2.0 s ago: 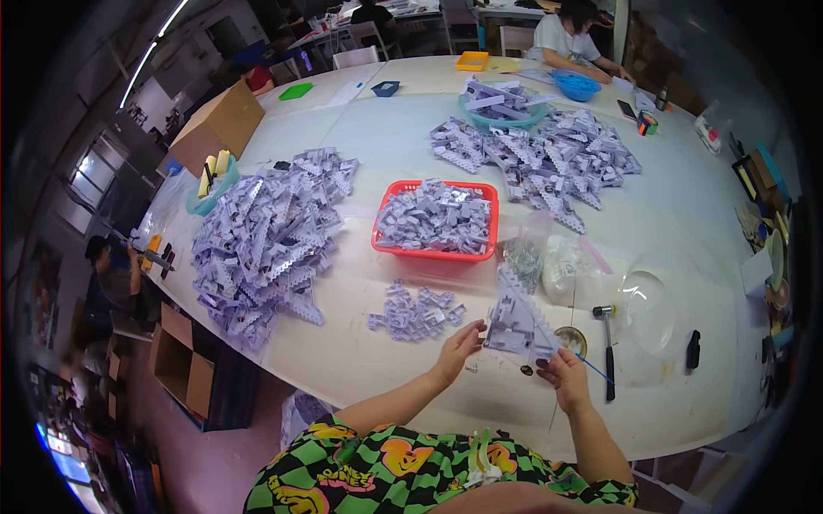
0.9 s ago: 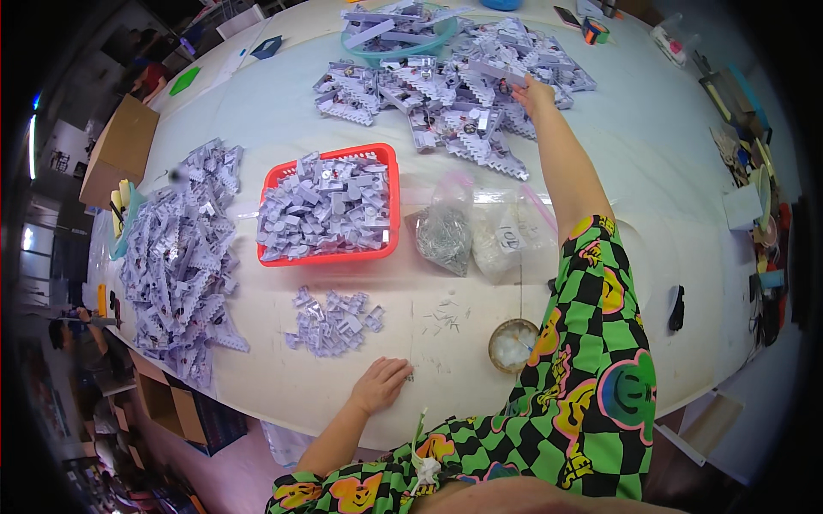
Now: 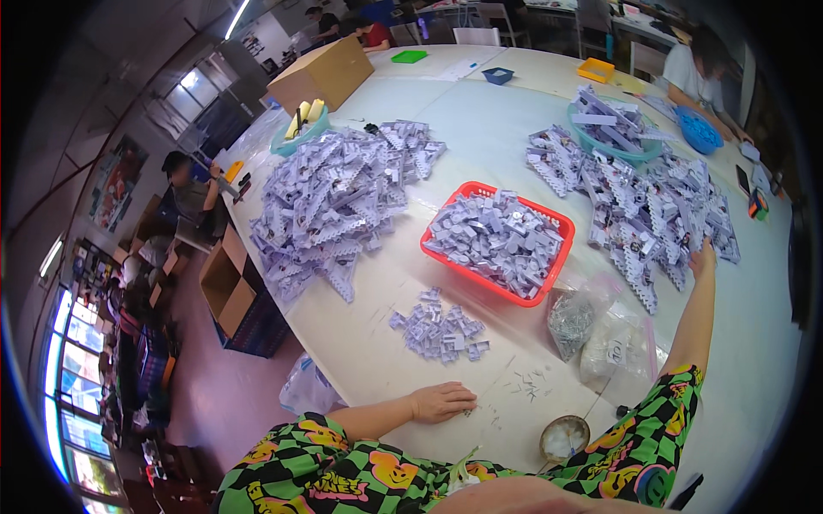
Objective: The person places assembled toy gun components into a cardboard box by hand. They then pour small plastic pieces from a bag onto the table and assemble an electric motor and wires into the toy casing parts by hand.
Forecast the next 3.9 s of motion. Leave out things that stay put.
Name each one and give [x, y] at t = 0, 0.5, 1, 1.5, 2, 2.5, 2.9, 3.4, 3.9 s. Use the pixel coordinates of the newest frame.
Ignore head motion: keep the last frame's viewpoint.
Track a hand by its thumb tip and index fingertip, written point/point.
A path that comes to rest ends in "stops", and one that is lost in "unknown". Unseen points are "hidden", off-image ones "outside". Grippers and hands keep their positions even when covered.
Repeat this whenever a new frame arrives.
lavender toy gun casing: [693, 222] [689, 220] [703, 207] hidden hidden hidden hidden hidden hidden
left hand: [456, 412]/[475, 405] [456, 413]/[473, 407] [465, 412]/[480, 405] [471, 410]/[483, 404] [475, 411]/[488, 405] [476, 411]/[486, 404] [484, 412]/[493, 408] [414, 431]/[419, 430] [417, 403]/[421, 400]
right hand: [709, 234]/[703, 242] [707, 233]/[699, 238] [712, 223]/[712, 222] [488, 446]/[482, 440] [383, 445]/[376, 440] [376, 427]/[376, 419] [370, 424]/[370, 411] [383, 445]/[382, 434] [387, 445]/[383, 435]

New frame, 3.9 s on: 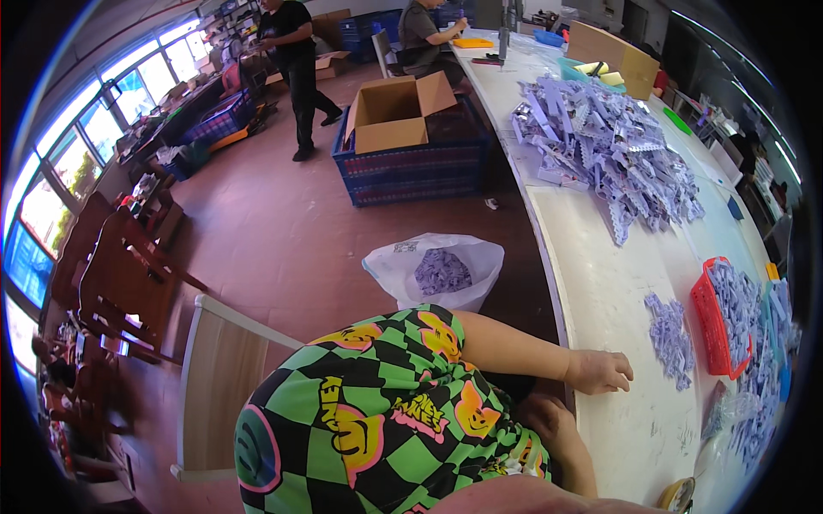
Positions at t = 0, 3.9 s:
left hand: [612, 392]/[624, 391] [653, 241]/[689, 211]

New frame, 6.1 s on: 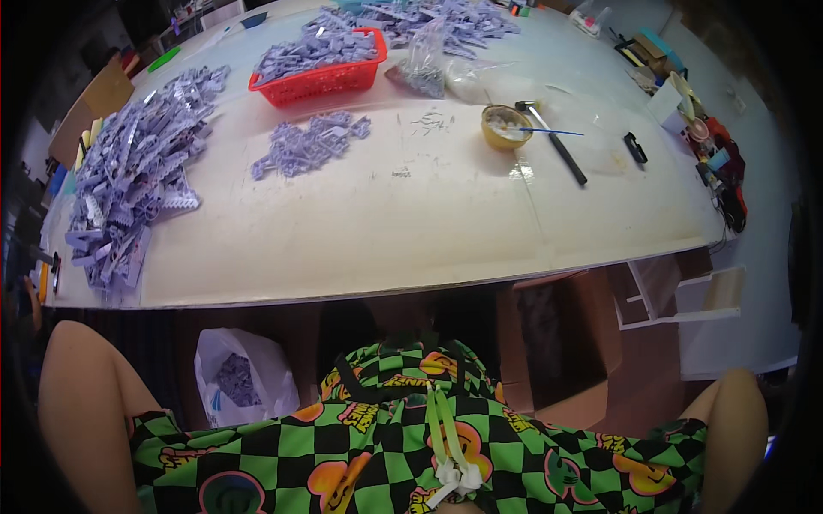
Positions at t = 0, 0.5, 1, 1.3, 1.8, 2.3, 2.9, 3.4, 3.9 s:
lavender toy gun casing with motor and wires: hidden hidden hidden [541, 304] [541, 304] [541, 304] [542, 307] [540, 316] [632, 332]

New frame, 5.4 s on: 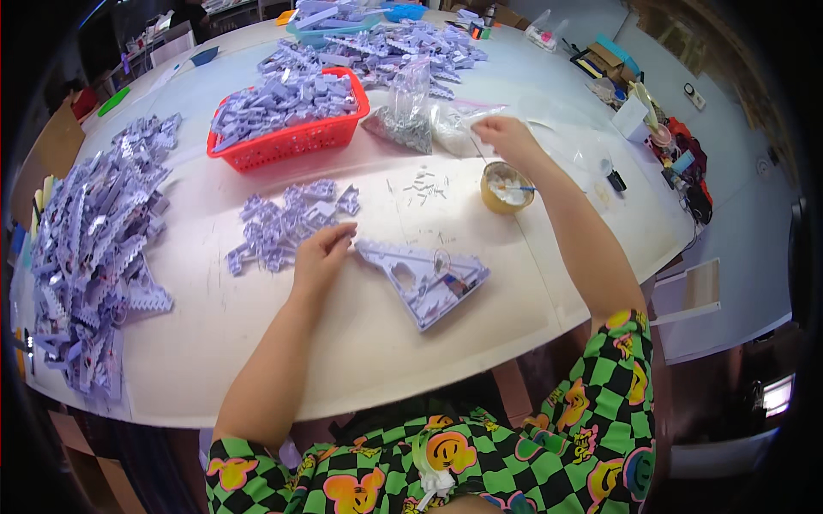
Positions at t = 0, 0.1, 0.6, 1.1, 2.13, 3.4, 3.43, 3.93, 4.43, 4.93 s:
clear zip bag of white plastic gears: [460, 130] [461, 125] [465, 132] [462, 122] [464, 111] [454, 114] [455, 114] [461, 114] [462, 122] [457, 117]
right hand: [476, 129]/[478, 136] [479, 96]/[482, 100] [472, 113]/[489, 113] [473, 93]/[476, 91] [475, 83]/[483, 83] [462, 90]/[454, 85] [465, 88]/[456, 84] [486, 84]/[486, 80] [470, 99]/[485, 94] [470, 82]/[464, 89]

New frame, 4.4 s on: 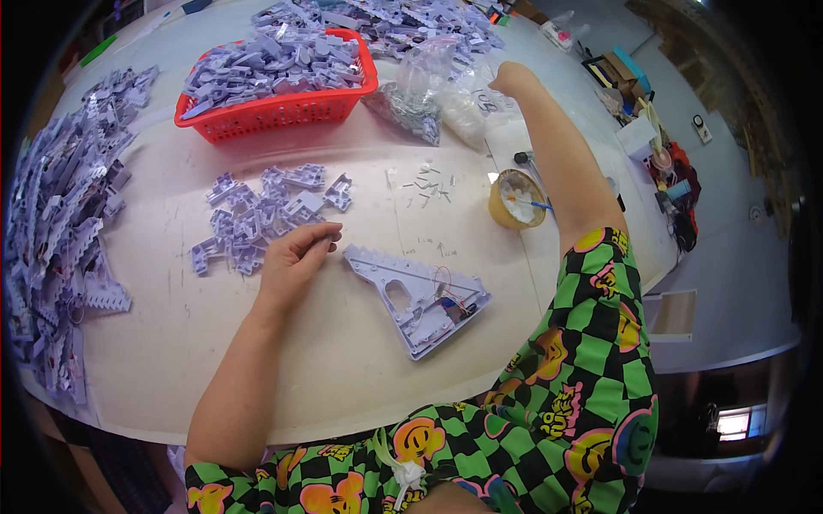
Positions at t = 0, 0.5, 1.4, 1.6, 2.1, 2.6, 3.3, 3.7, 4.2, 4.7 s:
handful of small white plastic gears: hidden hidden hidden hidden hidden hidden hidden hidden [504, 128] [408, 185]
right hand: [487, 87]/[503, 84] [493, 69]/[485, 75] [478, 111]/[472, 109] [467, 100]/[461, 95] [478, 109]/[462, 100] [461, 109]/[447, 99] [462, 102]/[449, 92] [472, 93]/[470, 89] [484, 114]/[484, 115] [414, 185]/[423, 165]

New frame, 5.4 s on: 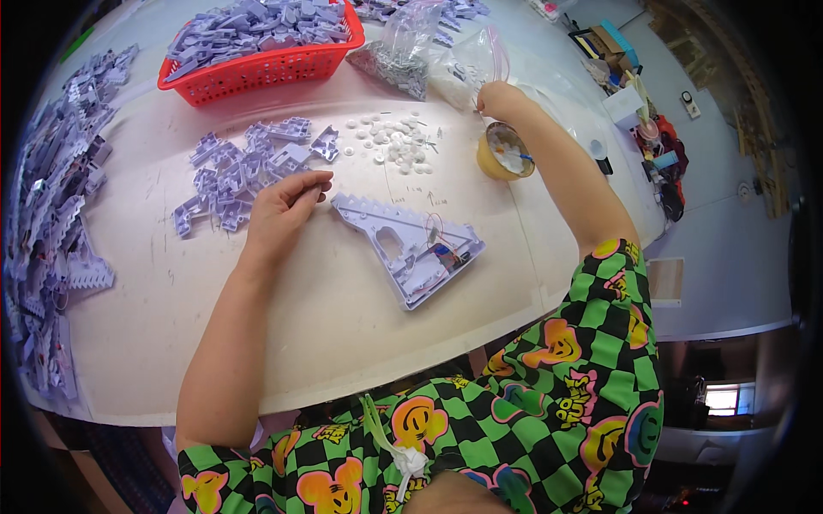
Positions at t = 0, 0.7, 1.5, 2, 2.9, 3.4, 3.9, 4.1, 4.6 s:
left hand: [317, 191]/[329, 176] [319, 194]/[332, 177] [311, 192]/[319, 178] [290, 190]/[299, 175] [271, 203]/[279, 189] [272, 199]/[280, 186] [274, 203]/[283, 189] [271, 207]/[281, 192] [275, 209]/[285, 196]
right hand: [486, 111]/[485, 108] [419, 98]/[415, 96] [415, 119]/[412, 115] [602, 181]/[600, 181] [577, 129]/[573, 122] [592, 138]/[592, 137] [576, 136]/[575, 132] [566, 130]/[565, 129] [574, 120]/[577, 118]

